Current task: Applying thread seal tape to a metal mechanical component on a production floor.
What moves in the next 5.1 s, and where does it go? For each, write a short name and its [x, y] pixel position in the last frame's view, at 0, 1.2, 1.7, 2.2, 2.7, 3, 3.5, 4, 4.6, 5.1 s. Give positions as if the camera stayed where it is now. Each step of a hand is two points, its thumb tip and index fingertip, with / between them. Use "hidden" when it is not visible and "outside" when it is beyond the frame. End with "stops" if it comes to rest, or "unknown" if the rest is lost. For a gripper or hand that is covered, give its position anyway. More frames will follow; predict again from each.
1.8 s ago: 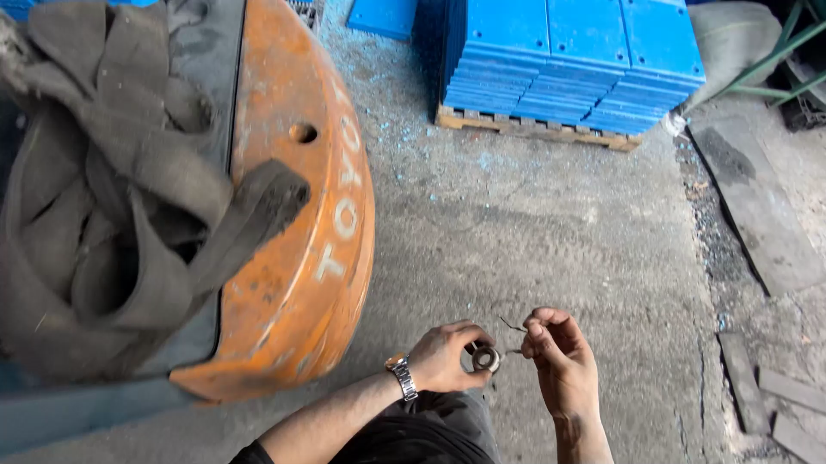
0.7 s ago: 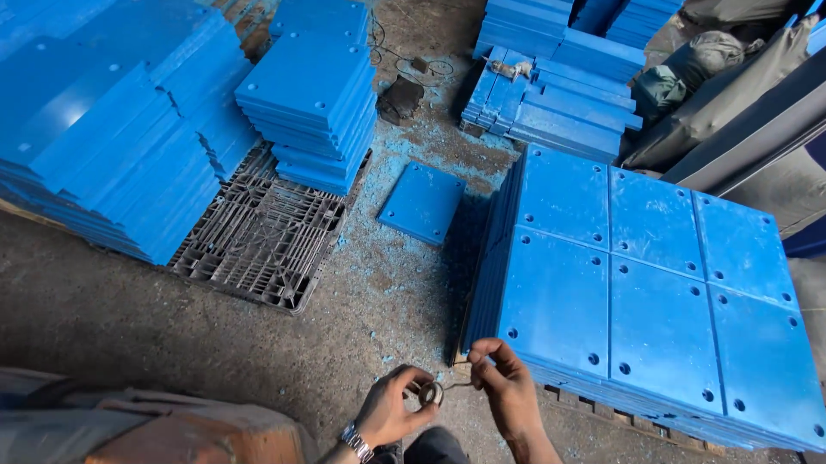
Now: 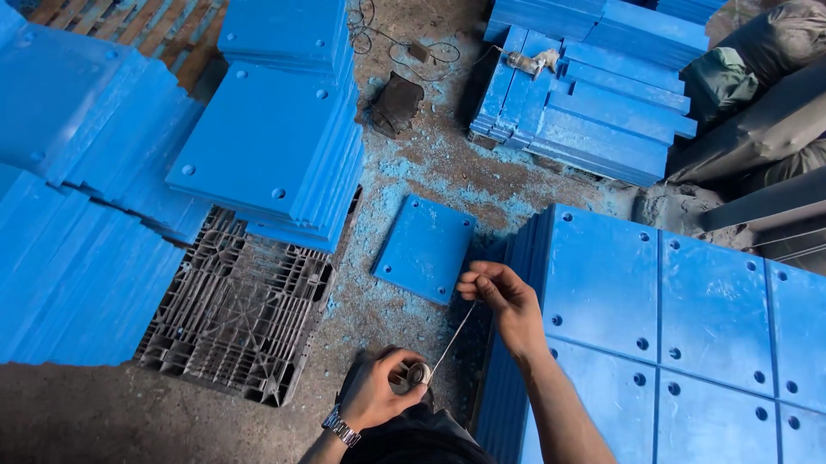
roll of white thread seal tape: [418, 375] [442, 92] [500, 69] [506, 108] [512, 124] [509, 129] [504, 157] [508, 130] [509, 156] [504, 176]
left hand: [423, 388]/[422, 362] [436, 89]/[447, 96] [494, 64]/[506, 72] [507, 98]/[523, 103] [506, 118]/[510, 121] [498, 125]/[503, 128] [507, 123]/[507, 128] [493, 132]/[506, 134] [508, 118]/[507, 120] [520, 137]/[519, 135]
right hand: [482, 280]/[474, 268] [477, 109]/[473, 108] [532, 104]/[518, 113] [505, 116]/[497, 121] [514, 123]/[511, 128] [511, 121]/[508, 127] [509, 153]/[509, 159] [509, 127]/[509, 133] [517, 155]/[516, 158] [508, 168]/[505, 174]

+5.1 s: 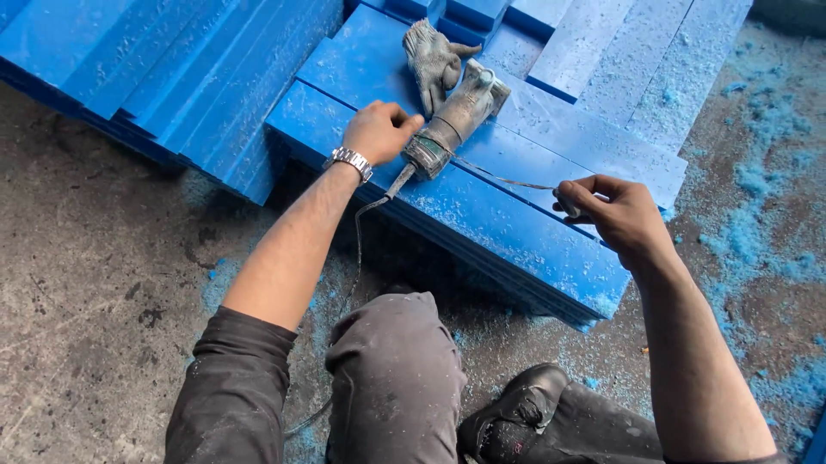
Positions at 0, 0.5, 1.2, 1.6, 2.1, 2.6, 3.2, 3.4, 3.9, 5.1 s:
roll of white thread seal tape: [569, 202] [562, 207] [552, 204] [548, 207] [561, 205] [638, 182] [639, 181] [647, 183] [625, 193] [598, 251]
grey metal corded trim router: [456, 121] [456, 121] [459, 108] [461, 104] [531, 81] [637, 388] [546, 320] [551, 321] [560, 363] [534, 163]
left hand: [420, 116]/[404, 119] [426, 106]/[415, 107] [443, 172]/[423, 111] [445, 158]/[424, 115] [462, 158]/[480, 114] [507, 385]/[573, 304] [474, 342]/[506, 283] [475, 342]/[508, 281] [472, 375]/[524, 301] [465, 243]/[477, 126]
right hand: [565, 187]/[562, 197] [560, 188]/[555, 194] [548, 191]/[547, 197] [548, 195]/[544, 202] [560, 214]/[555, 214] [649, 203]/[631, 186] [660, 207]/[640, 197] [667, 214]/[646, 201] [648, 196]/[620, 195] [622, 254]/[606, 265]

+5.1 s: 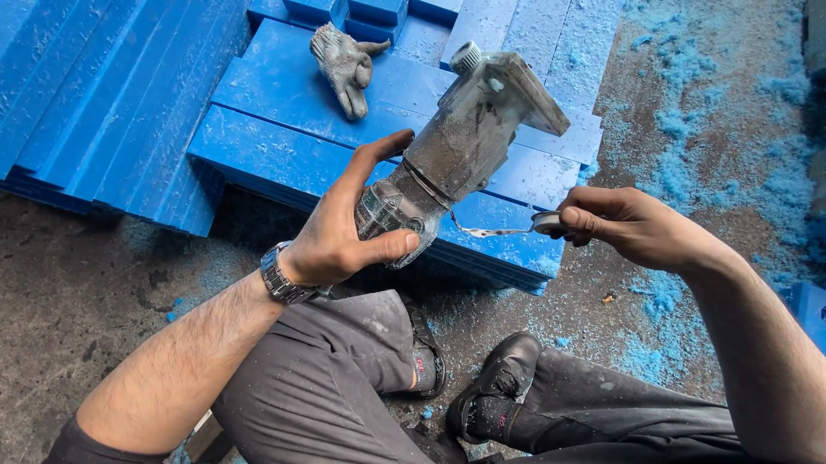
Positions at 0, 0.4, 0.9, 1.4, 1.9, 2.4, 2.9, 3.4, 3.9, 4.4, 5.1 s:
roll of white thread seal tape: [547, 223] [555, 217] [554, 209] [557, 203] [537, 225] [523, 197] [509, 169] [515, 104] [534, 207] [546, 351] [486, 232]
grey metal corded trim router: [452, 155] [448, 149] [444, 138] [443, 135] [442, 134] [497, 193] [558, 311] [548, 321] [508, 282] [495, 231] [541, 295]
left hand: [415, 243]/[402, 134] [415, 236]/[401, 132] [413, 232]/[397, 124] [410, 231]/[396, 122] [406, 233]/[398, 122] [434, 291]/[434, 155] [465, 384]/[499, 239] [473, 379]/[480, 280] [449, 331]/[449, 250] [448, 293]/[431, 215] [464, 356]/[471, 262]
right hand: [567, 220]/[559, 234] [576, 189]/[556, 222] [581, 181]/[559, 189] [554, 207]/[560, 190] [541, 232]/[545, 230] [503, 232]/[494, 224] [519, 155]/[495, 162] [530, 124]/[499, 115] [566, 253]/[514, 211] [547, 404]/[519, 357] [509, 232]/[474, 224]

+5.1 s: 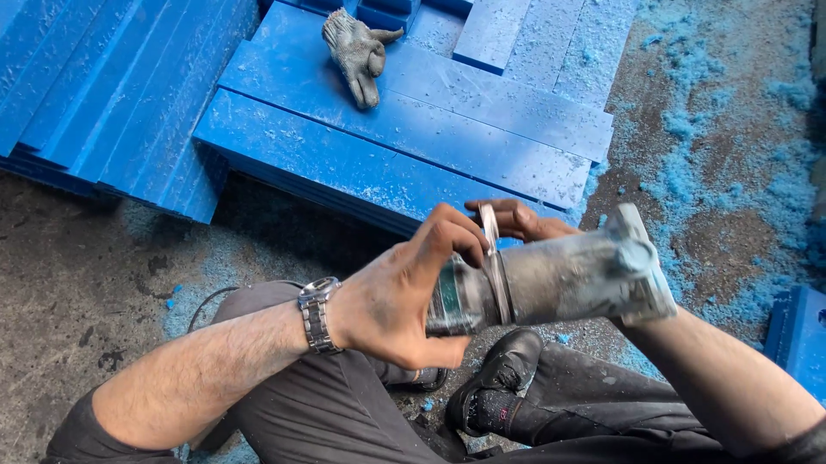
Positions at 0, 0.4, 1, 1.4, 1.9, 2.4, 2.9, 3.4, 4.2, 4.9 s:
roll of white thread seal tape: [488, 223] [524, 163] [517, 186] [526, 307] [493, 296] [487, 217] [508, 193] [529, 268] [529, 234] [528, 206]
grey metal corded trim router: [545, 282] [546, 319] [520, 280] [501, 261] [520, 241] [551, 316] [535, 316] [510, 290] [532, 267] [526, 293]
left hand: [465, 342]/[477, 247] [468, 365]/[492, 277] [469, 334]/[474, 242] [462, 316]/[461, 235] [459, 300]/[459, 216] [476, 363]/[502, 286] [464, 360]/[495, 290] [470, 335]/[480, 262] [464, 320]/[476, 243] [464, 337]/[480, 268]
right hand: [511, 224]/[476, 215] [537, 186]/[511, 172] [533, 232]/[499, 198] [531, 350]/[508, 310] [533, 302]/[512, 295] [523, 229]/[485, 226] [519, 225]/[507, 216] [537, 308]/[521, 281] [543, 253]/[516, 247] [537, 242]/[522, 223]

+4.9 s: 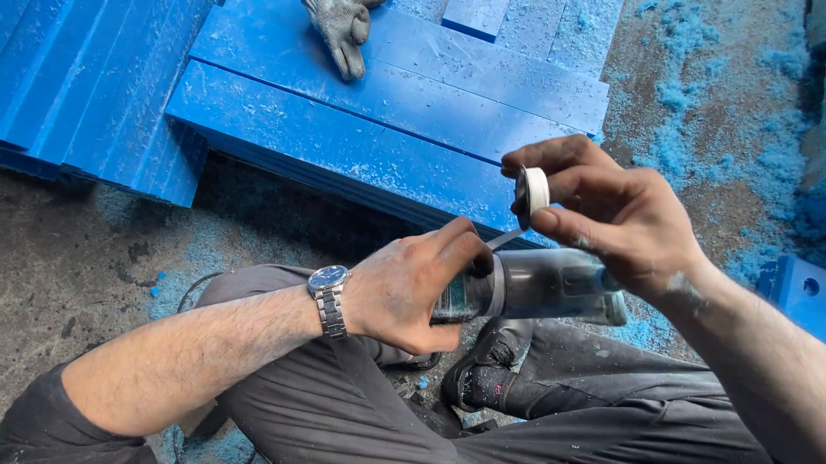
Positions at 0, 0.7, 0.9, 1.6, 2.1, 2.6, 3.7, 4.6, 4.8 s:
roll of white thread seal tape: [532, 195] [492, 324] [487, 297] [504, 173] [504, 223] [476, 264] [476, 235] [497, 208] [543, 191]
grey metal corded trim router: [527, 285] [528, 251] [528, 252] [542, 311] [522, 235] [502, 200] [467, 171] [539, 294] [534, 321]
left hand: [463, 330]/[480, 259] [464, 308]/[480, 223] [460, 307]/[479, 220] [452, 342]/[522, 242] [453, 268]/[492, 163] [463, 237]/[467, 161] [433, 225]/[414, 170] [450, 315]/[478, 242] [436, 319]/[471, 271]
right hand: [541, 232]/[525, 213] [502, 357]/[498, 328] [515, 317]/[501, 294] [542, 210]/[499, 181] [499, 266]/[495, 236] [469, 282]/[469, 269] [483, 243]/[470, 242] [537, 214]/[485, 189] [571, 219]/[520, 174]

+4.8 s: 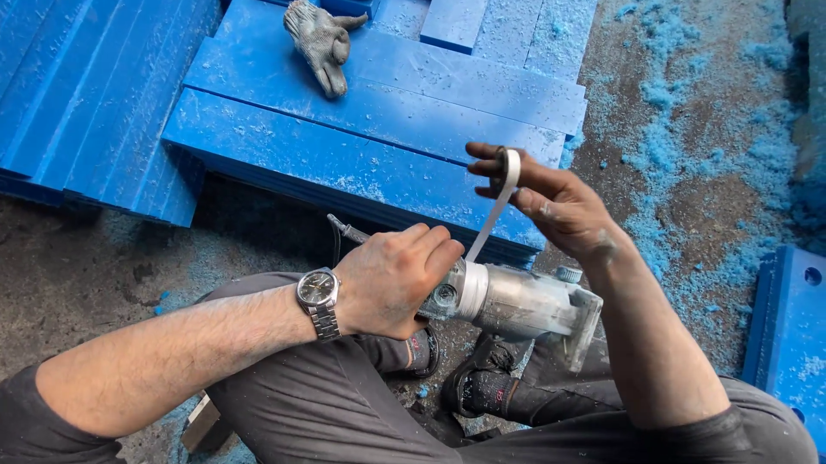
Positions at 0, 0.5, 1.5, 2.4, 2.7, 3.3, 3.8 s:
roll of white thread seal tape: [506, 173] [491, 266] [487, 186] [447, 239] [469, 177] [467, 239] hidden
grey metal corded trim router: [510, 302] [470, 214] [517, 293] [467, 167] [510, 275] [447, 241] [496, 233]
left hand: [416, 307]/[446, 256] [409, 252]/[415, 185] [430, 309]/[454, 243] [404, 230]/[390, 115] [425, 299]/[451, 172] [416, 277]/[437, 155] [426, 272]/[424, 136]
right hand: [531, 197]/[485, 159] [488, 312]/[476, 276] [559, 209]/[495, 186] [446, 267]/[449, 250] [487, 189]/[451, 176] [450, 291]/[444, 250] [475, 256]/[454, 245]

